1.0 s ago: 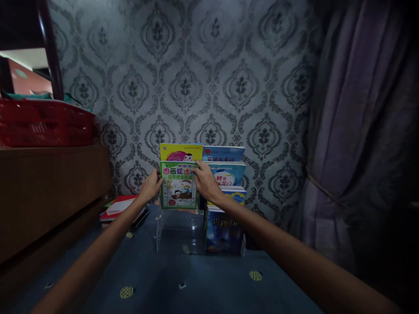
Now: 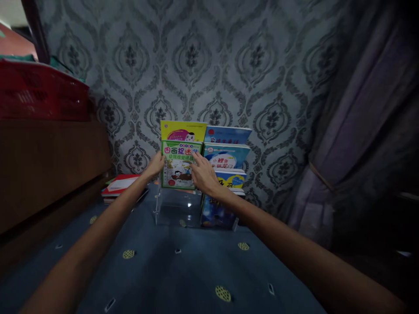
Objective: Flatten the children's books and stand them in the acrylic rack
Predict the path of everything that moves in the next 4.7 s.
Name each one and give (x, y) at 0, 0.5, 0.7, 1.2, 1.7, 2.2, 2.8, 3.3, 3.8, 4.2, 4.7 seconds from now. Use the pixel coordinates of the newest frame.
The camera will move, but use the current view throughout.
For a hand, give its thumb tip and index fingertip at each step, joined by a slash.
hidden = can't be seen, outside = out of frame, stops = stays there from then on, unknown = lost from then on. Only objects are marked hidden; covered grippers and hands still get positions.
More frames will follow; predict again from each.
left hand: (166, 155)/(167, 155) (165, 157)/(167, 155) (165, 159)/(166, 157) (166, 163)/(167, 158) (167, 163)/(167, 156) (164, 163)/(165, 157) (164, 165)/(164, 159) (165, 168)/(164, 162) (151, 190)/(154, 184) (127, 204)/(128, 197) (134, 196)/(131, 188)
right hand: (193, 171)/(187, 168) (193, 176)/(188, 171) (193, 175)/(188, 172) (193, 174)/(188, 171) (191, 176)/(186, 173) (192, 177)/(186, 174) (192, 180)/(186, 177) (193, 184)/(187, 180) (181, 238)/(174, 232) (175, 267)/(168, 258) (175, 268)/(167, 257)

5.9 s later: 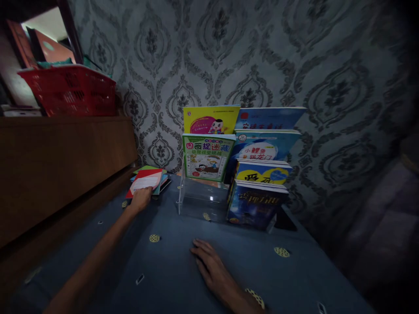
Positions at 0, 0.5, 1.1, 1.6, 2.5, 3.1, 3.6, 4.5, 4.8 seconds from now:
red children's picture book: (145, 183) (146, 182) (143, 182) (149, 200) (156, 223) (155, 239) (160, 261) (218, 293) (217, 292)
left hand: (149, 192)/(151, 191) (151, 192)/(156, 187) (151, 187)/(153, 184) (155, 214)/(161, 206) (155, 207)/(154, 199) (153, 220)/(153, 211) (155, 235)/(157, 222) (201, 252)/(204, 237) (203, 254)/(204, 238)
right hand: (200, 261)/(190, 250) (200, 261)/(191, 249) (200, 260)/(190, 249) (198, 260)/(190, 250) (197, 262)/(189, 251) (197, 262)/(189, 251) (198, 261)/(190, 251) (207, 257)/(197, 242) (218, 255)/(214, 239)

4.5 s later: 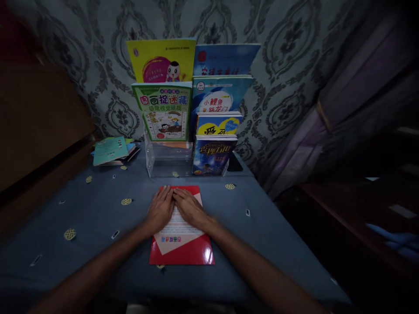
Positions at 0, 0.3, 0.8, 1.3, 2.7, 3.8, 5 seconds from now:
left hand: (172, 201)/(174, 190) (173, 202)/(174, 190) (174, 202)/(174, 189) (174, 205)/(177, 193) (173, 207)/(177, 196) (173, 207)/(178, 197) (169, 211)/(174, 199)
right hand: (176, 203)/(167, 194) (185, 199)/(182, 189) (191, 197)/(188, 187) (191, 197)/(188, 187) (200, 257)/(190, 234) (154, 293)/(143, 266) (154, 283)/(146, 257)

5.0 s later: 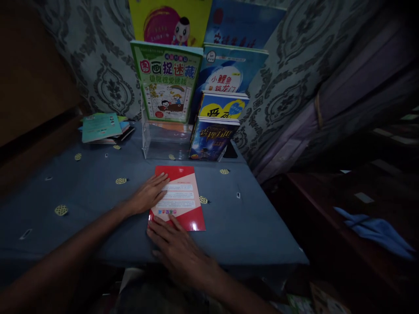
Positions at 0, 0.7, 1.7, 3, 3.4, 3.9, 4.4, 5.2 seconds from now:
left hand: (166, 191)/(170, 180) (155, 211)/(166, 199) (146, 236)/(163, 225) (157, 187)/(162, 179) (170, 175)/(174, 171) (188, 175)/(195, 170) (190, 183)/(197, 178) (201, 233)/(207, 214)
right hand: (151, 253)/(144, 231) (165, 247)/(155, 230) (178, 244)/(166, 228) (204, 242)/(191, 225) (204, 242)/(191, 227) (204, 243)/(192, 226) (203, 243)/(191, 225) (215, 238)/(205, 223)

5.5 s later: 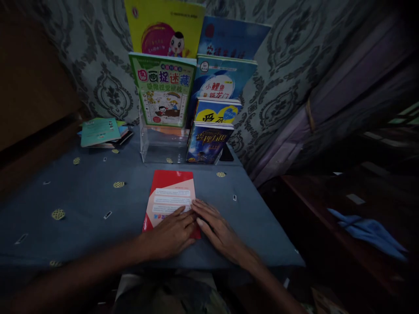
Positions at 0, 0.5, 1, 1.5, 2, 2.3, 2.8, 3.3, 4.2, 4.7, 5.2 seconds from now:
red children's picture book: (172, 202) (172, 202) (171, 201) (171, 202) (172, 203) (171, 204) (173, 227) (174, 208) (179, 165) (175, 167) (171, 155)
left hand: (196, 241)/(201, 224) (197, 240)/(203, 223) (194, 239)/(201, 231) (178, 246)/(193, 236) (149, 241)/(159, 222) (150, 247)/(158, 220) (139, 266)/(155, 249) (140, 221)/(151, 205) (155, 156)/(169, 160) (155, 163)/(162, 159) (155, 155)/(154, 158)
right hand: (199, 221)/(190, 205) (187, 185)/(183, 176) (199, 221)/(188, 208) (198, 235)/(190, 214) (196, 236)/(189, 216) (197, 237)/(189, 218) (204, 270)/(194, 250) (213, 216)/(202, 210) (193, 175)/(189, 171) (189, 177)/(187, 171) (186, 166)/(185, 167)

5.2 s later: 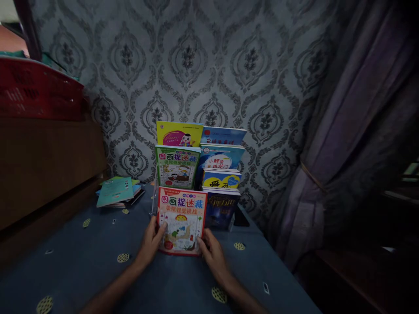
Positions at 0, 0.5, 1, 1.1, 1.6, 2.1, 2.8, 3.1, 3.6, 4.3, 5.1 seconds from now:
red children's picture book: (181, 222) (174, 166) (175, 149) (176, 149) (176, 157) (177, 157) (178, 165) stops
left hand: (166, 222)/(164, 224) (160, 169)/(158, 169) (158, 153)/(159, 151) (159, 153)/(159, 151) (159, 161)/(160, 162) (161, 160)/(162, 162) (160, 165)/(161, 168) (161, 167)/(159, 164) (161, 159)/(162, 161) stops
right hand: (197, 237)/(196, 237) (189, 179)/(189, 180) (190, 163)/(187, 162) (190, 164)/(188, 162) (192, 170)/(188, 169) (194, 165)/(192, 152) (197, 166)/(195, 156) (196, 166)/(195, 154) (194, 163)/(195, 143) (192, 166)/(185, 154) (191, 167)/(185, 158)

